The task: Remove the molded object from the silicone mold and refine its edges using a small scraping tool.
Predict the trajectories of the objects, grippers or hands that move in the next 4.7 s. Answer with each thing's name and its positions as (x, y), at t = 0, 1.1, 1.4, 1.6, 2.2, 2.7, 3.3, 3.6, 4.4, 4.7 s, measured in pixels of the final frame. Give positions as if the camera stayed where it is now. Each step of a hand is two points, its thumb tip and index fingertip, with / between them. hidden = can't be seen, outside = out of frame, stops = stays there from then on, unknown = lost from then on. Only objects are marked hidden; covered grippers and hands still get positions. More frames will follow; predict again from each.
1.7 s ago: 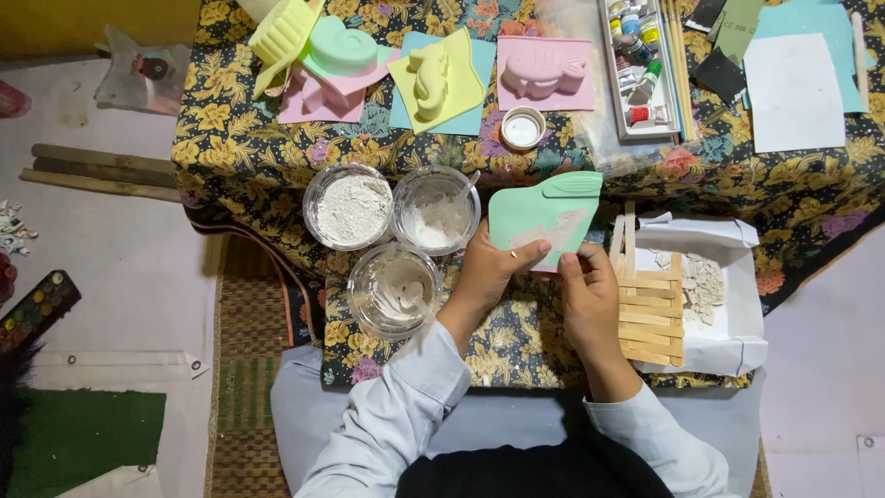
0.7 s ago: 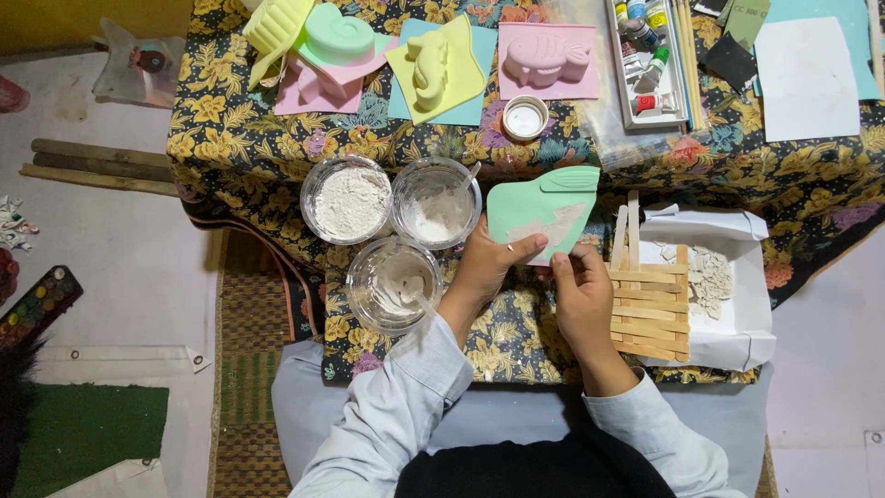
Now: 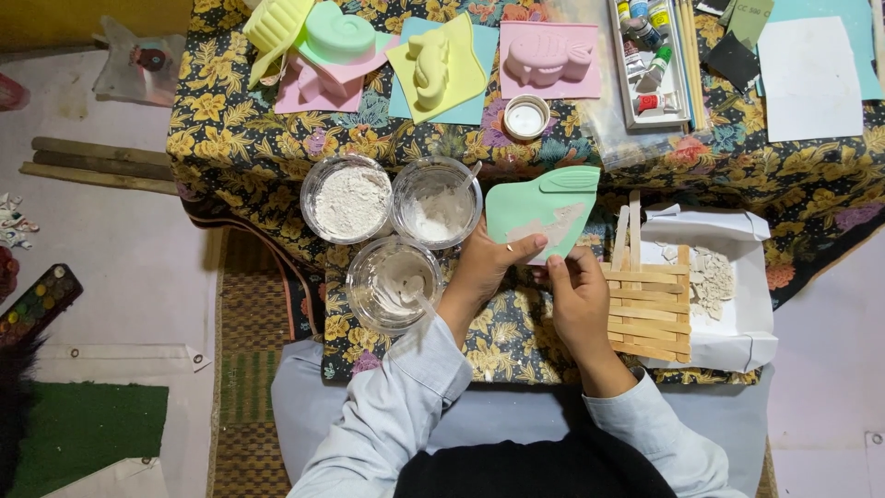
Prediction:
green silicone mold: (541, 213) (580, 225) (556, 234) (571, 260) (564, 247) (565, 256) (566, 255) (567, 256) (567, 280) (567, 280)
white plaster cast: (548, 228) (569, 241) (538, 243) (551, 261) (545, 250) (549, 258) (548, 256) (549, 257) (553, 283) (553, 284)
left hand: (546, 233)/(529, 206) (533, 264)/(540, 207) (552, 256)/(533, 232) (569, 275)/(556, 250) (566, 245)/(553, 239) (560, 257)/(550, 249) (566, 252)/(558, 245) (563, 254)/(555, 246) (561, 262)/(561, 231) (562, 259)/(564, 231)
right hand: (560, 256)/(552, 259) (646, 247)/(632, 242) (621, 262)/(621, 243) (597, 267)/(589, 263) (579, 253)/(576, 262) (571, 256)/(573, 259) (572, 251)/(577, 257) (574, 249)/(581, 255) (579, 254)/(585, 257) (583, 255)/(589, 259)

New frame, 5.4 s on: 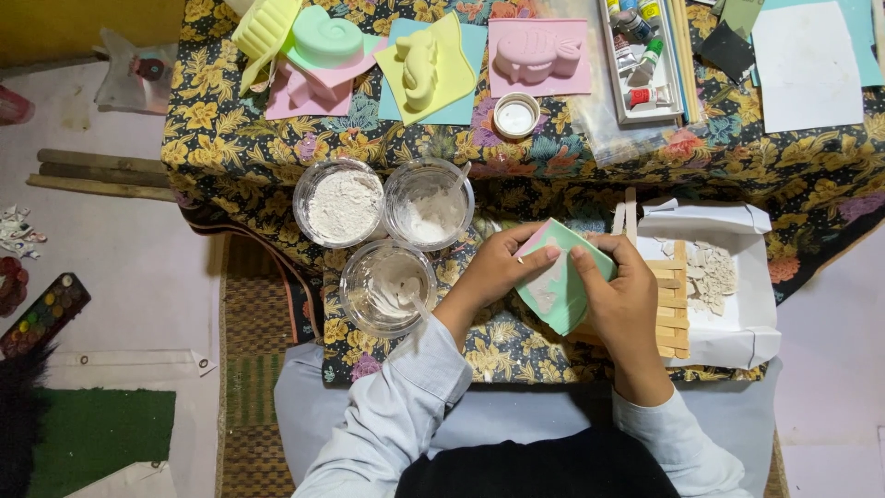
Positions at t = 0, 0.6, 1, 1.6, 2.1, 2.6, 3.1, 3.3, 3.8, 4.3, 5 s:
green silicone mold: (561, 274) (556, 248) (556, 247) (555, 249) (556, 251) (583, 232) (582, 232) (584, 232) (581, 233) (578, 241) (579, 244)
white plaster cast: (546, 278) (535, 251) (538, 250) (535, 250) (537, 252) (565, 232) (565, 231) (564, 232) (562, 233) (558, 240) (561, 243)
left hand: (555, 253)/(559, 228) (553, 252)/(545, 228) (552, 251)/(543, 232) (549, 251)/(541, 232) (550, 252)/(543, 236) (535, 242)/(533, 224) (537, 238)/(533, 246) (537, 239)/(534, 248) stops
right hand: (577, 249)/(585, 248) (563, 259)/(574, 248) (565, 261)/(579, 249) (561, 266)/(580, 248) (568, 264)/(584, 251) (593, 249)/(612, 237) (592, 247)/(609, 241) (594, 245)/(611, 240) (594, 248)/(612, 243) (594, 249)/(590, 253) (602, 240)/(597, 247)

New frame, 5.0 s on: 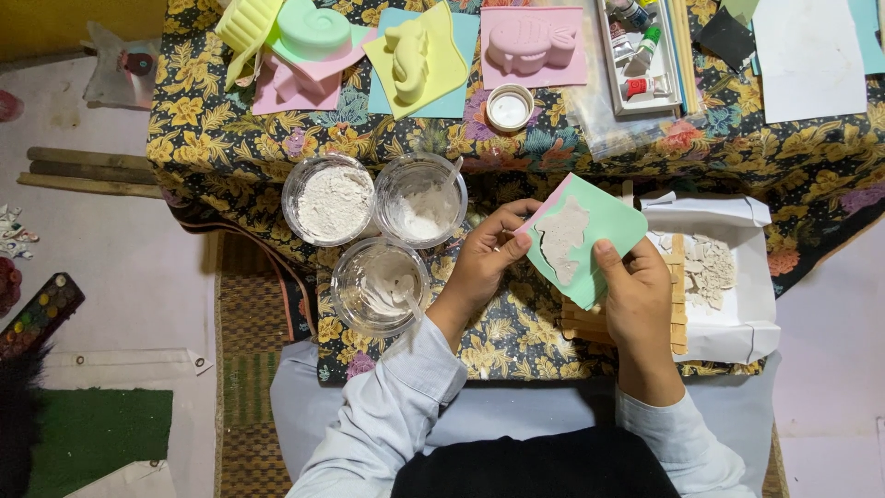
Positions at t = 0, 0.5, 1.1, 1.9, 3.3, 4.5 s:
left hand: (530, 235)/(531, 241) (528, 231)/(529, 241) (526, 231)/(526, 241) (520, 224)/(521, 232) (556, 247)/(544, 197) (551, 252)/(543, 205)
right hand: (602, 233)/(598, 239) (602, 238)/(598, 247) (603, 237)/(599, 248) (609, 239)/(607, 236) (565, 253)/(599, 229) (568, 259)/(603, 227)

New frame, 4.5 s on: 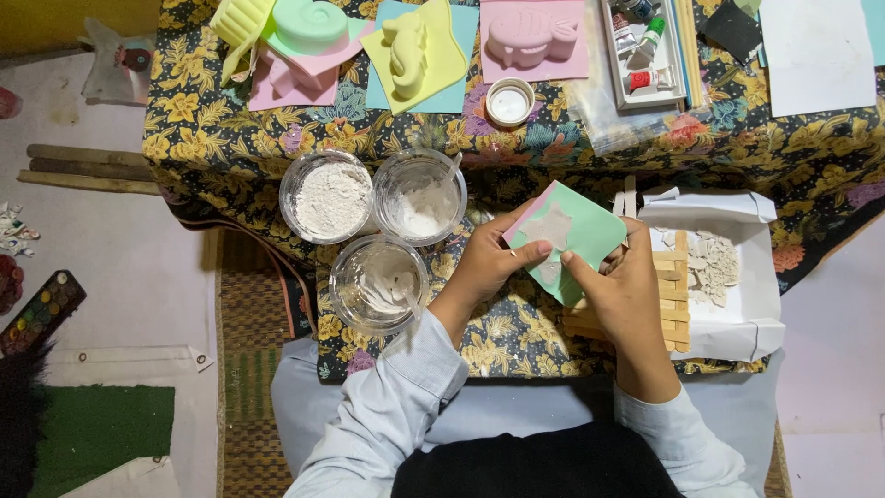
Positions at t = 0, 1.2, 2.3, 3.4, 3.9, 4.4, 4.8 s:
green silicone mold: (564, 238) (563, 237) (558, 264) (578, 216) (571, 231) (578, 239) (583, 241)
white plaster cast: (548, 237) (547, 236) (553, 254) (569, 209) (564, 223) (570, 233) (576, 235)
left hand: (552, 249)/(544, 202) (550, 250)/(542, 202) (555, 259)/(556, 215) (529, 176)/(542, 193) (521, 190)/(532, 209) (527, 197)/(542, 211) (534, 200)/(550, 216)
right hand: (569, 256)/(604, 223) (570, 251)/(606, 228) (591, 242)/(591, 244) (632, 169)/(619, 186) (628, 189)/(610, 213) (637, 203)/(619, 230) (643, 211)/(620, 238)

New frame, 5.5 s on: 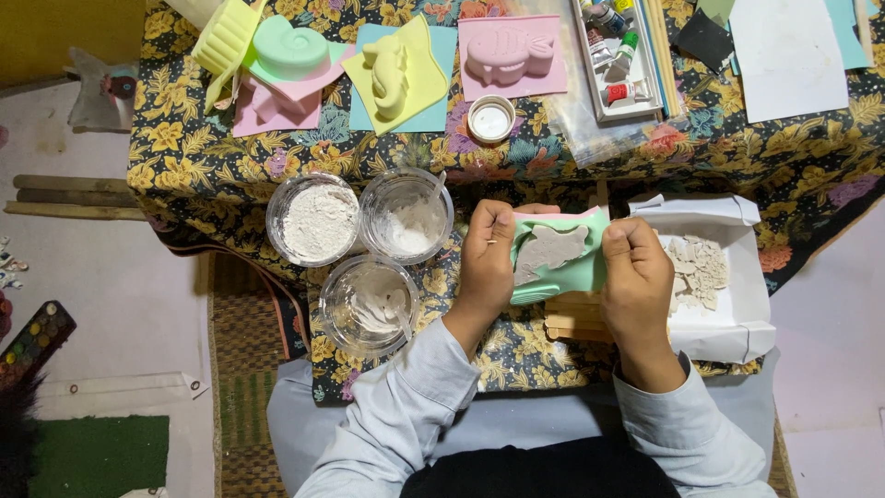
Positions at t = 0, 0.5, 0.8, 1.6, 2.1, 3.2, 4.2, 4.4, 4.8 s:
green silicone mold: (557, 253) (556, 253) (556, 255) (555, 258) (555, 260) (552, 267) stops
right hand: (621, 226)/(602, 252) (623, 222)/(604, 249) (622, 226)/(605, 251) (624, 223)/(604, 250) (623, 225)/(602, 251) (619, 228)/(602, 248) (615, 226)/(601, 247) (607, 227)/(592, 247) (603, 228)/(586, 241)

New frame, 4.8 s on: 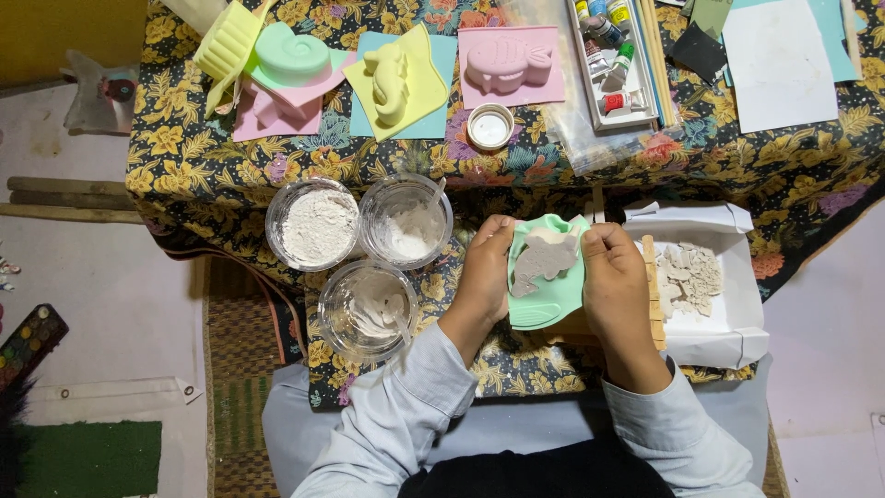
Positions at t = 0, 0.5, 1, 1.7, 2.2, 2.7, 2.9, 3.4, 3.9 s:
green silicone mold: (546, 271) (543, 259) (555, 243) (566, 245) (567, 246) (565, 242) (568, 240) (578, 246) (602, 246)
white plaster cast: (543, 261) (534, 244) (540, 237) (549, 238) (550, 239) (548, 236) (549, 237) (548, 239) (560, 241)
left hand: (505, 224)/(520, 236) (492, 219)/(508, 225) (487, 216)/(499, 224) (550, 241)/(518, 219) (549, 243)/(517, 222) (548, 239)/(515, 222) (550, 244)/(519, 228) (547, 246)/(530, 226) (579, 288)/(537, 202)
right hand: (598, 231)/(581, 243) (599, 232)/(584, 228) (559, 256)/(570, 236) (577, 251)/(587, 242) (576, 253)/(587, 239) (577, 251)/(588, 235) (570, 257)/(590, 233) (584, 264)/(601, 240) (605, 277)/(623, 259)

